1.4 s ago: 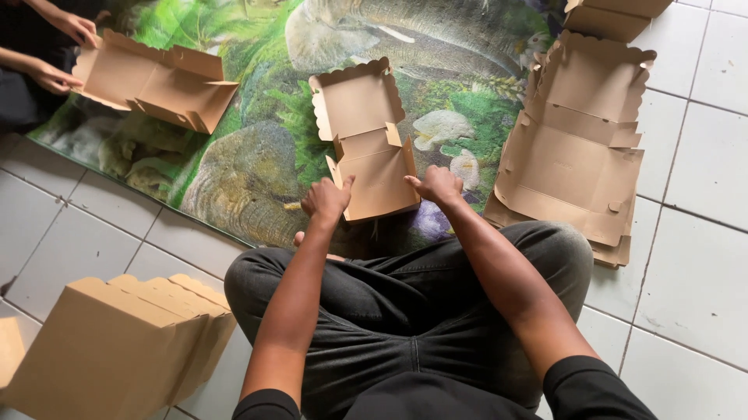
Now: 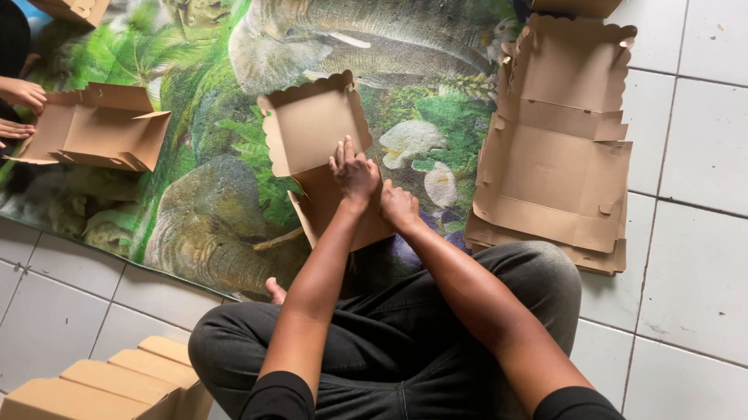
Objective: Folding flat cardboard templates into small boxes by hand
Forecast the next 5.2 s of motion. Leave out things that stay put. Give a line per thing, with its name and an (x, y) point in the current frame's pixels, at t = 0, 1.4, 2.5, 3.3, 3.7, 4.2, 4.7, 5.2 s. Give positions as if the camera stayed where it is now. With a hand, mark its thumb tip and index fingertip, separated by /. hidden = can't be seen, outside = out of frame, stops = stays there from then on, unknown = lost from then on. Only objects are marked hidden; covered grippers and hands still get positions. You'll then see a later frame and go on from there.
brown cardboard box with scalloped lid: (330, 163) (329, 196) (329, 194) (333, 180) stops
left hand: (369, 164)/(364, 161) (340, 185)/(340, 163) (306, 202)/(306, 203) (361, 162)/(362, 173) (368, 180)/(370, 176) (364, 180)/(365, 176) (363, 181)/(365, 175) (370, 177)/(369, 175)
right hand: (387, 202)/(391, 184) (387, 200)/(388, 193) (381, 201)/(382, 193) (378, 192)/(374, 181) (383, 178)/(382, 165) (376, 176)/(382, 168) stops

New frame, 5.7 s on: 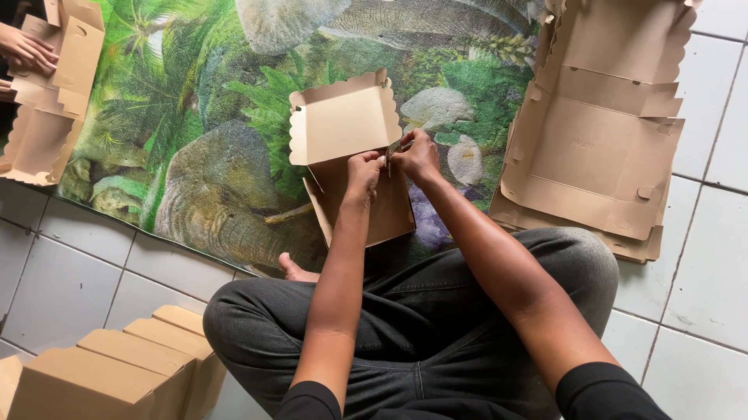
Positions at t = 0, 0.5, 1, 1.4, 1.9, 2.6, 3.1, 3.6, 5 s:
brown cardboard box with scalloped lid: (352, 157) (354, 157) (351, 156) (352, 156) (354, 156) (370, 159) (360, 159) (359, 161) (356, 166)
left hand: (390, 157)/(386, 153) (391, 157)/(388, 154) (395, 156)/(390, 155) (397, 157)/(388, 156) (394, 167)/(400, 161) (301, 188)/(302, 190) (327, 186)/(320, 177) (324, 192)/(323, 180) (327, 194)/(322, 187)
right hand: (394, 159)/(402, 144) (397, 159)/(404, 144) (402, 153)/(394, 144) (396, 154)/(396, 148) (391, 159)/(396, 152) (411, 157)/(416, 152) (336, 159)/(342, 159) (331, 188)/(329, 180) (327, 190)/(328, 184)

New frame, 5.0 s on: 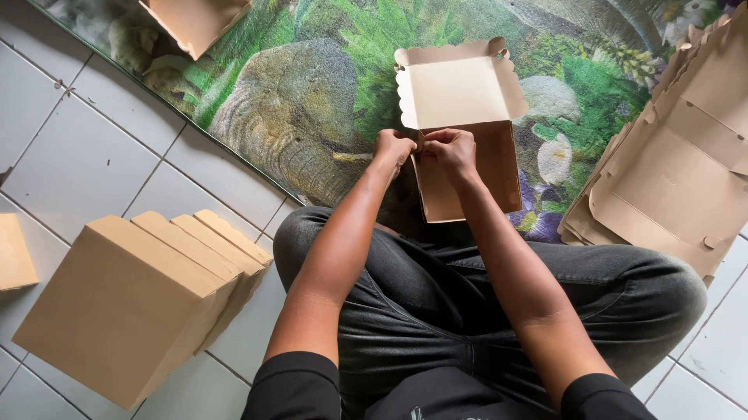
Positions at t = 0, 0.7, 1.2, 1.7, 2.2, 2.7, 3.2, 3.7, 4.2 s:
right hand: (423, 143)/(425, 137) (424, 146)/(421, 138) (424, 146)/(421, 140) (421, 146)/(422, 146) (416, 154)/(420, 140) (421, 158)/(421, 147) (418, 159)/(417, 150) (419, 153)/(416, 142) (421, 157)/(415, 144)

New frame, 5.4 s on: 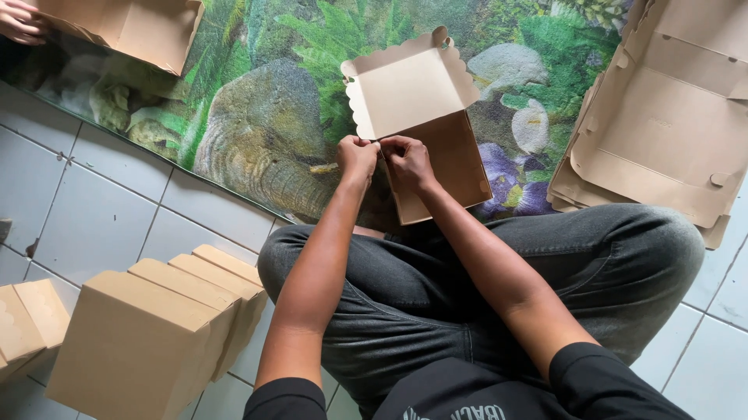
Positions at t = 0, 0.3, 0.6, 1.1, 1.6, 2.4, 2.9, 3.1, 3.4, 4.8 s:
brown cardboard box with scalloped lid: (421, 123) (419, 124) (419, 124) (420, 124) (419, 126) (421, 128) (422, 133) (424, 130) (424, 127) (420, 141)
left hand: (377, 148)/(373, 146) (376, 158)/(377, 154) (380, 158)/(374, 154) (374, 158)/(380, 154) (374, 150)/(379, 154) (375, 157)/(379, 164) (381, 155)/(381, 160) (383, 153)/(380, 160) (381, 155)/(382, 161) (428, 45)/(429, 18)
right hand: (385, 152)/(377, 142) (388, 153)/(377, 142) (387, 151)/(386, 142) (387, 150)/(387, 143) (390, 151)/(385, 144) (430, 133)/(429, 134) (464, 127)/(477, 135) (468, 131)/(476, 140) (479, 133)/(481, 138) (462, 90)/(466, 53)

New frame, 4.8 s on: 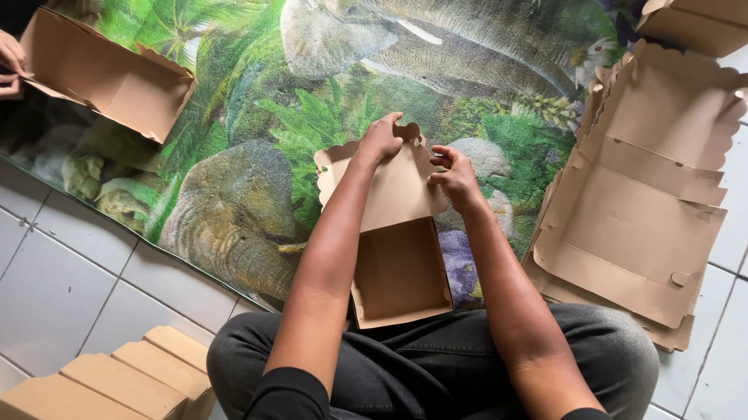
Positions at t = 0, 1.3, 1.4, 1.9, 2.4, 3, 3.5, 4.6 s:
left hand: (397, 138)/(399, 114) (414, 139)/(407, 134) (420, 140)/(412, 136) (420, 140)/(419, 135) (421, 142)/(419, 136) (423, 143)/(421, 137) (420, 141)/(420, 135) (410, 151)/(417, 138)
right hand: (430, 180)/(434, 147) (432, 141)/(432, 125) (432, 137)/(432, 128) (422, 143)/(430, 133) (424, 140)/(433, 129) (425, 143)/(432, 133) (429, 142)/(429, 133) (428, 150)/(421, 136)

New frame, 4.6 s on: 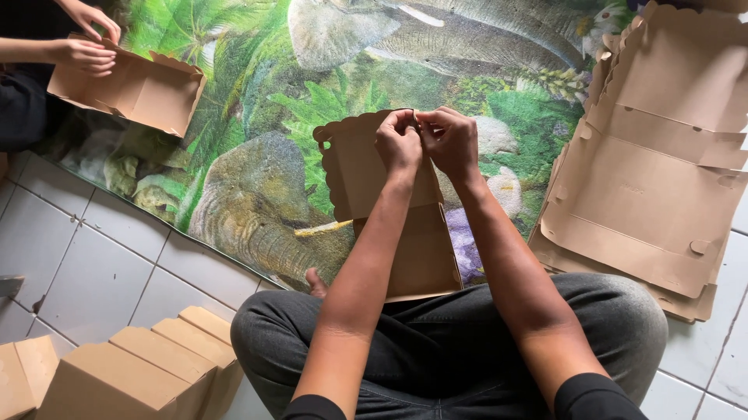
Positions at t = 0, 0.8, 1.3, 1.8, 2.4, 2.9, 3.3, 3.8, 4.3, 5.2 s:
left hand: (410, 127)/(416, 114) (425, 133)/(423, 123) (332, 157)/(313, 134) (328, 150)/(326, 139) (331, 149)/(332, 139) (329, 142)/(333, 135) (331, 141)/(328, 139) (330, 148)/(333, 139) (326, 150)/(334, 138) (327, 151)/(324, 146)
right hand: (424, 122)/(415, 109) (439, 117)/(437, 107) (442, 116)/(436, 114) (440, 119)/(445, 119) (436, 118)/(446, 117) (432, 120)/(442, 118) (432, 118)/(439, 116) (430, 119)/(438, 117) (426, 123)/(435, 117) (433, 118)/(442, 114)

